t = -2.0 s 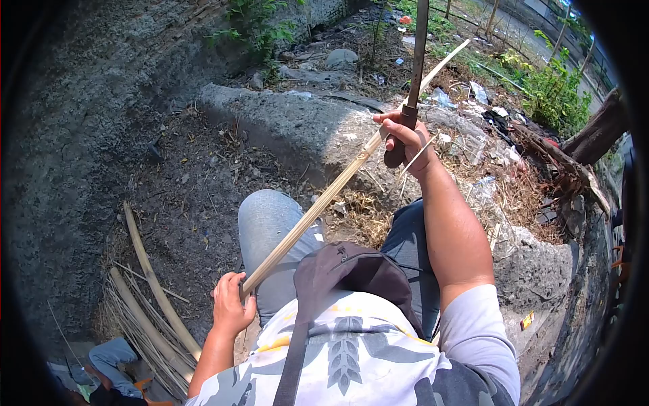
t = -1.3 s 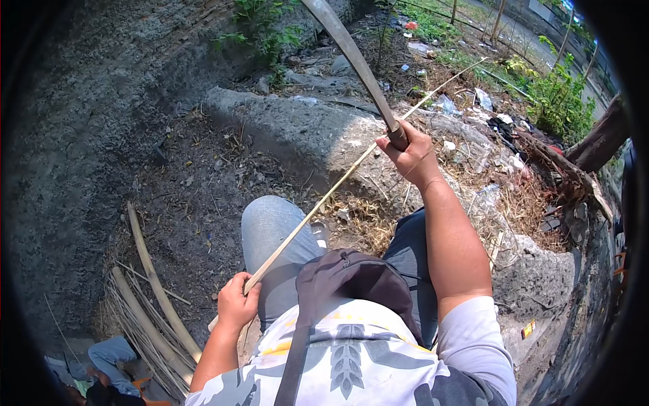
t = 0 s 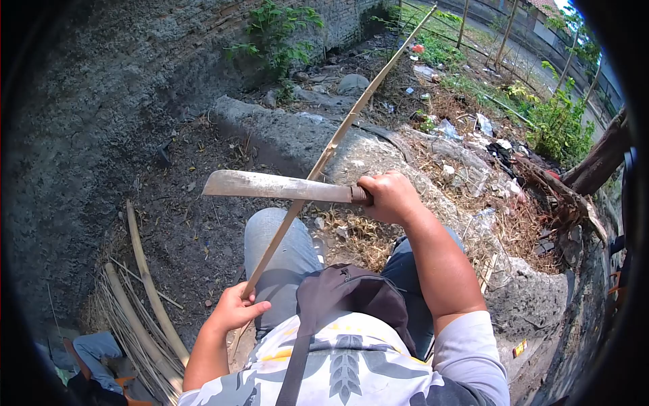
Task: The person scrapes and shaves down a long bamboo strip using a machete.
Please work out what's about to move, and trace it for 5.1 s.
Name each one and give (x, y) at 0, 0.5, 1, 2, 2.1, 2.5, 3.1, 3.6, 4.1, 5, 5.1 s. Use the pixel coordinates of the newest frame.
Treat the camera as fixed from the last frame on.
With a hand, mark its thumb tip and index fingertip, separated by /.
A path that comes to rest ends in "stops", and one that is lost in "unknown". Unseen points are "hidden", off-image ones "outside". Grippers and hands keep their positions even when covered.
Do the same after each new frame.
machete: (289, 189) (286, 193) (315, 148) (291, 210) (295, 196) (294, 183) (294, 196) (418, 113) (292, 198) (356, 115) (370, 112)
long bamboo strip: (327, 155) (331, 156) (325, 156) (328, 157) (333, 161) (332, 158) (332, 162) (331, 160) (345, 162) (327, 173) (329, 180)
left hand: (270, 306)/(251, 302) (280, 299)/(261, 293) (279, 304)/(259, 301) (288, 296)/(269, 291) (283, 305)/(265, 298) (273, 300)/(257, 294) (262, 279)/(268, 298) (252, 290)/(257, 308) (274, 276)/(276, 295) (241, 298)/(233, 311) (245, 301)/(237, 312)
right hand: (369, 201)/(367, 190) (364, 204)/(365, 195) (383, 187)/(383, 178) (365, 210)/(365, 201) (371, 203)/(370, 196) (368, 202)/(369, 193) (367, 206)/(367, 198) (408, 161)/(411, 162) (371, 203)/(370, 192) (390, 174)/(394, 167) (390, 172)/(395, 167)

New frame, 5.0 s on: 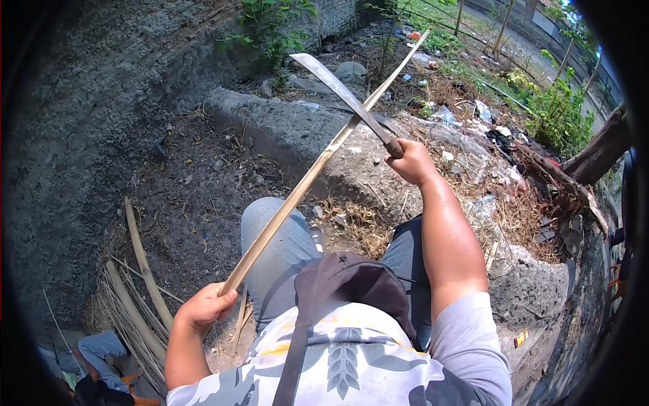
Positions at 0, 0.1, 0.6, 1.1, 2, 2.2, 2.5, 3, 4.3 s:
machete: (351, 100) (366, 98) (315, 145) (287, 183) (303, 148) (303, 151) (285, 172) (315, 144) (394, 89)
long bamboo strip: (322, 160) (325, 167) (319, 166) (307, 144) (320, 147) (316, 153) (310, 154) (319, 157) (297, 138)
left hand: (238, 291)/(231, 304) (242, 294)/(235, 305) (224, 288)/(219, 295) (254, 266)/(235, 270) (254, 265)/(240, 273) (253, 263)/(240, 272) (250, 262)/(240, 271) (248, 263)/(243, 268) (232, 273)/(229, 279)
right hand: (388, 160)/(392, 153) (388, 158)/(393, 153) (383, 175)/(386, 168) (365, 195)/(364, 185) (380, 181)/(376, 173) (377, 184)/(372, 176) (363, 196)/(357, 189) (378, 180)/(376, 174) (399, 150)/(400, 146)

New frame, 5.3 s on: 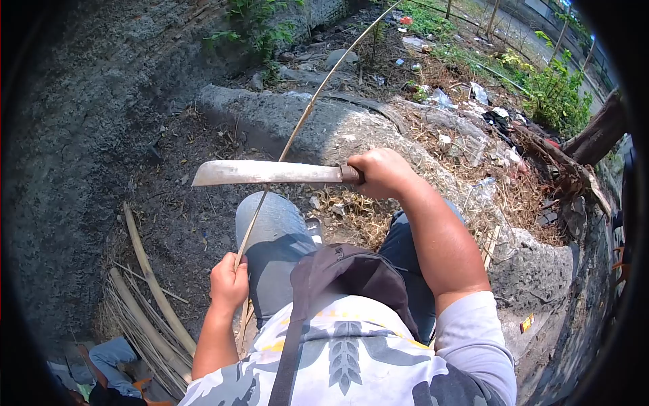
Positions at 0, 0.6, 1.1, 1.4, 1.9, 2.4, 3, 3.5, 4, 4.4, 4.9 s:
machete: (279, 173) (285, 173) (303, 131) (309, 122) (286, 168) (313, 107) (323, 88) (332, 95) (336, 100) (290, 165) (298, 155)
long bamboo strip: (298, 127) (309, 143) (313, 148) (302, 151) (303, 146) (297, 131) (285, 127) (317, 134) (333, 143) (321, 150) (318, 152)
left hand: (244, 259)/(242, 266) (247, 265)/(241, 273) (240, 273)/(235, 279) (221, 276)/(216, 283) (226, 273)/(220, 280) (220, 275)/(215, 283) (223, 275)/(215, 286) (237, 278)/(229, 289) (241, 276)/(235, 289) (231, 278)/(228, 290) (226, 288)/(219, 300)
right hand: (361, 184)/(358, 175) (362, 182)/(359, 174) (373, 167)/(370, 160) (378, 158)/(374, 152) (366, 172)/(364, 164) (380, 153)/(380, 144) (372, 157)/(380, 153) (387, 149)/(387, 140) (394, 153)/(386, 145) (373, 176)/(366, 166) (381, 166)/(376, 159)

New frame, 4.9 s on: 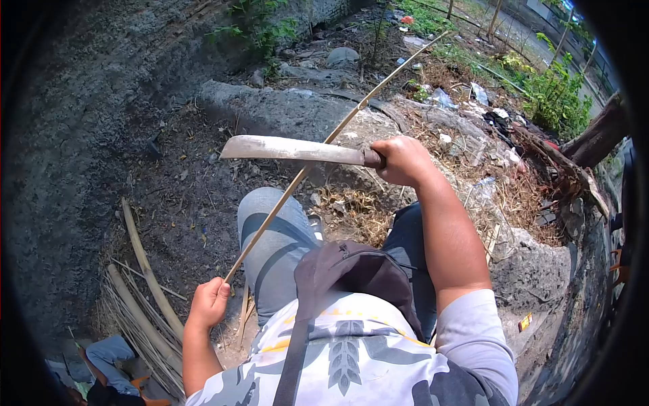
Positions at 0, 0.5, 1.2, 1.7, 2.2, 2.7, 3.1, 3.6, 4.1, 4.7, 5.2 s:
machete: (303, 150) (452, 91) (446, 90) (389, 77) (303, 113) (328, 94) (282, 176) (277, 178) (286, 169) (275, 179) (286, 141)
long bamboo strip: (322, 148) (298, 143) (357, 170) (337, 172) (315, 139) (318, 144) (321, 148) (311, 140) (312, 155) (300, 136) (306, 138)
left hand: (228, 284)/(221, 296) (222, 293)/(219, 303) (252, 288)/(233, 270) (270, 256)/(260, 246) (258, 238)/(253, 240) (257, 238)/(251, 252) (269, 232)/(263, 247) (266, 228)/(266, 241) (264, 238)/(263, 251) (258, 228)/(258, 243) (256, 242)/(255, 253)
right hand: (385, 163)/(381, 156) (424, 117)/(427, 121) (415, 111)/(411, 106) (376, 138)/(373, 125) (366, 160)/(372, 139) (377, 146)/(388, 144) (358, 181)/(363, 170) (359, 183)/(356, 172) (359, 185)/(363, 176) (360, 181)/(359, 170) (371, 173)/(366, 161)

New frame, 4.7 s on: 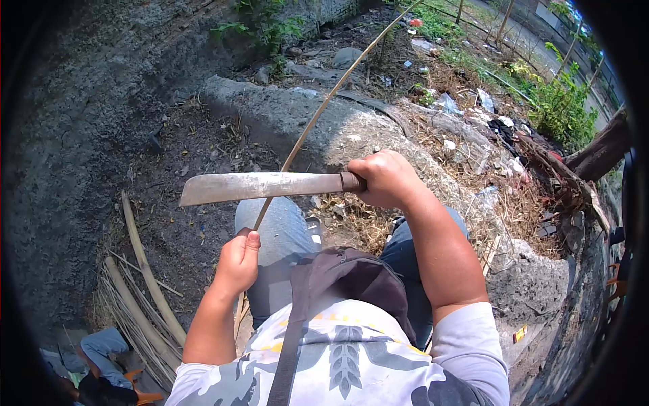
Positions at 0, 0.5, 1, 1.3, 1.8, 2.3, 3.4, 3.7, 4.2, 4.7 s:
machete: (274, 184) (287, 145) (285, 141) (283, 150) (274, 181) (263, 165) (274, 187) (282, 162) (285, 160) (285, 171)
long bamboo strip: (301, 140) (307, 142) (308, 142) (302, 140) (311, 161) (304, 142) (308, 144) (304, 140) (313, 144) (326, 147)
left hand: (255, 233)/(255, 247) (252, 247)/(252, 257) (252, 250)/(251, 262) (251, 247)/(250, 258) (253, 247)/(251, 256) (268, 235)/(263, 250) (259, 220)/(271, 242) (270, 199)/(281, 222) (302, 221)/(290, 217) (316, 220)/(304, 216)
right hand: (361, 189)/(360, 178) (373, 181)/(368, 168) (369, 182)/(363, 169) (368, 179)/(363, 169) (358, 188)/(352, 180) (350, 191)/(347, 181) (336, 218)/(358, 196) (347, 182)/(366, 162) (369, 165)/(375, 158) (368, 171)/(373, 161)

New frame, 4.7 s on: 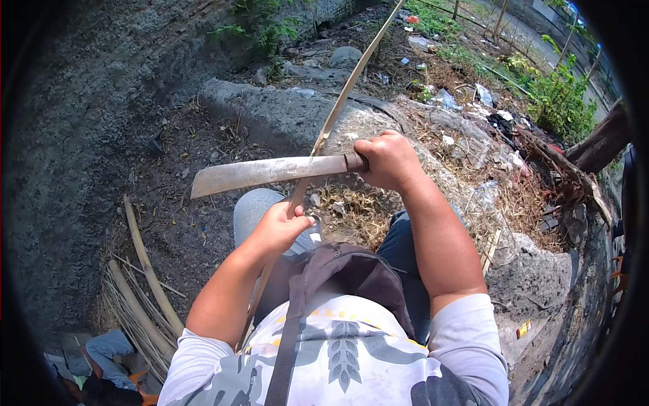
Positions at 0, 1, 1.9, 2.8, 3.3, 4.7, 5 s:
machete: (280, 170) (266, 172) (274, 127) (370, 79) (292, 119) (278, 154) (275, 173)
long bamboo strip: (319, 144) (305, 147) (312, 136) (293, 176) (292, 151) (296, 150) (299, 158)
left hand: (312, 216)/(299, 212) (298, 226)/(286, 218) (289, 223)/(270, 224) (248, 252)/(232, 259) (253, 253)/(236, 261) (265, 256)/(247, 257) (258, 249)/(244, 256)
right hand: (362, 167)/(367, 156) (342, 179)/(344, 172) (363, 150)/(369, 144) (392, 138)/(395, 135) (370, 147)/(373, 141) (363, 169)/(361, 159) (357, 182)/(356, 173)

